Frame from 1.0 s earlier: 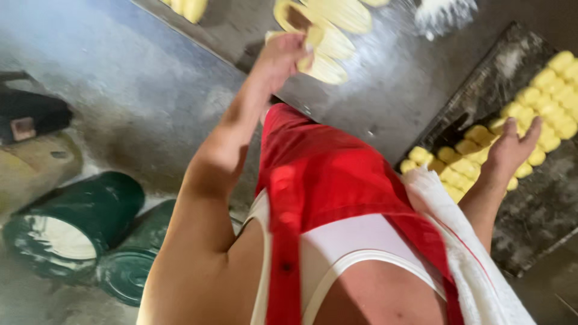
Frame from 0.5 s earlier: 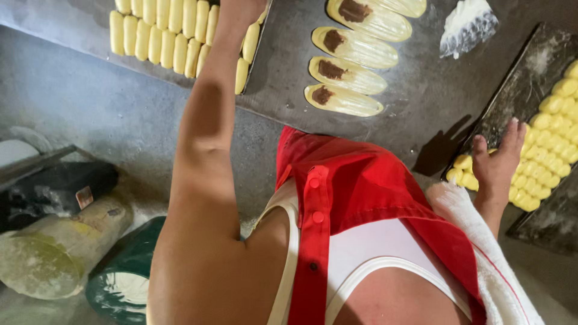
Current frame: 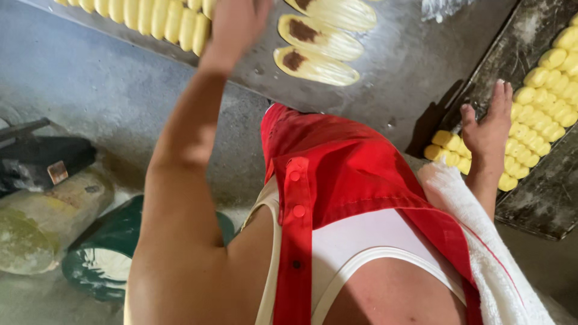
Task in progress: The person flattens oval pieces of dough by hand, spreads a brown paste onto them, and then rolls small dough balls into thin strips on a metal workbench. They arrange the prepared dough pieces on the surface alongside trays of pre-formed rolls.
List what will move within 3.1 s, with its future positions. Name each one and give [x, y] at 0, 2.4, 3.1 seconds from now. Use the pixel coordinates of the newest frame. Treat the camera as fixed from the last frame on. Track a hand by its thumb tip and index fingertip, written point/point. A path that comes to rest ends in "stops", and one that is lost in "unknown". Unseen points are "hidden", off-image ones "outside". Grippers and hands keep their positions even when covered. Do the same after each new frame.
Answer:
filled yellow dough piece: [321, 38] [321, 38] outside
left hand: [263, 12]/outside outside outside
right hand: [467, 109]/[500, 85] [465, 96]/[509, 74] [485, 92]/[524, 65]

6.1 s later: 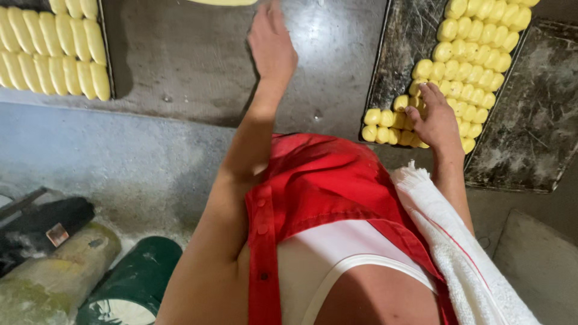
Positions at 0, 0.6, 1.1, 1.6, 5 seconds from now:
filled yellow dough piece: [223, 2] [223, 2] [223, 2] outside outside
right hand: [410, 110]/[422, 85] [400, 91]/[413, 64] [402, 90]/[414, 63] [426, 86]/[438, 58] [436, 78]/[444, 55]

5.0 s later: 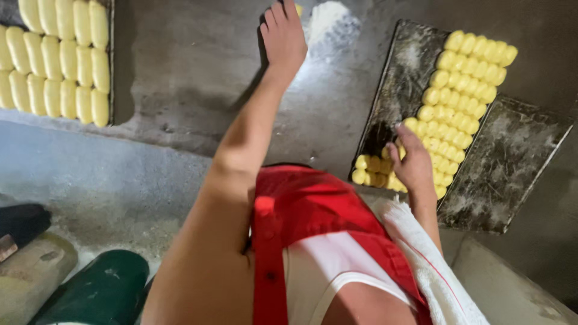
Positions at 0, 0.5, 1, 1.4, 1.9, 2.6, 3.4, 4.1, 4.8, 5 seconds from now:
filled yellow dough piece: [297, 10] [223, 15] [142, 20] [71, 25] [74, 34] [56, 46] [34, 61] stops
plain yellow dough piece: hidden hidden hidden hidden hidden hidden hidden [298, 76] [277, 38] [280, 34]
right hand: [388, 147]/[395, 128] [354, 130]/[357, 110] [342, 130]/[346, 109] [339, 128]/[342, 107] [339, 129]/[343, 107] [379, 150]/[389, 132] [511, 175]/[510, 167] [368, 92]/[382, 62] [269, 74]/[289, 38] [253, 84]/[278, 41]

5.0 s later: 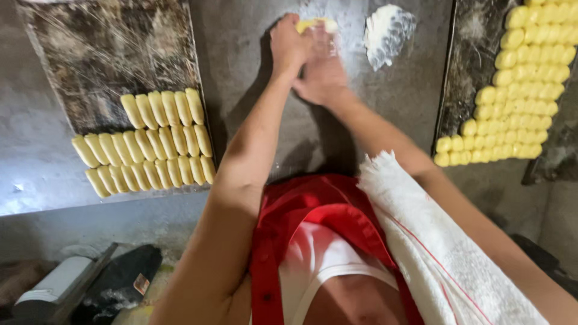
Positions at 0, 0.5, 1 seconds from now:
plain yellow dough piece: [312, 26] [301, 30] [263, 17]
left hand: [304, 31]/[296, 19] [284, 27]/[280, 17] [209, 18]/[200, 17]
right hand: [295, 79]/[311, 33] [298, 76]/[314, 22] [269, 76]/[281, 20]

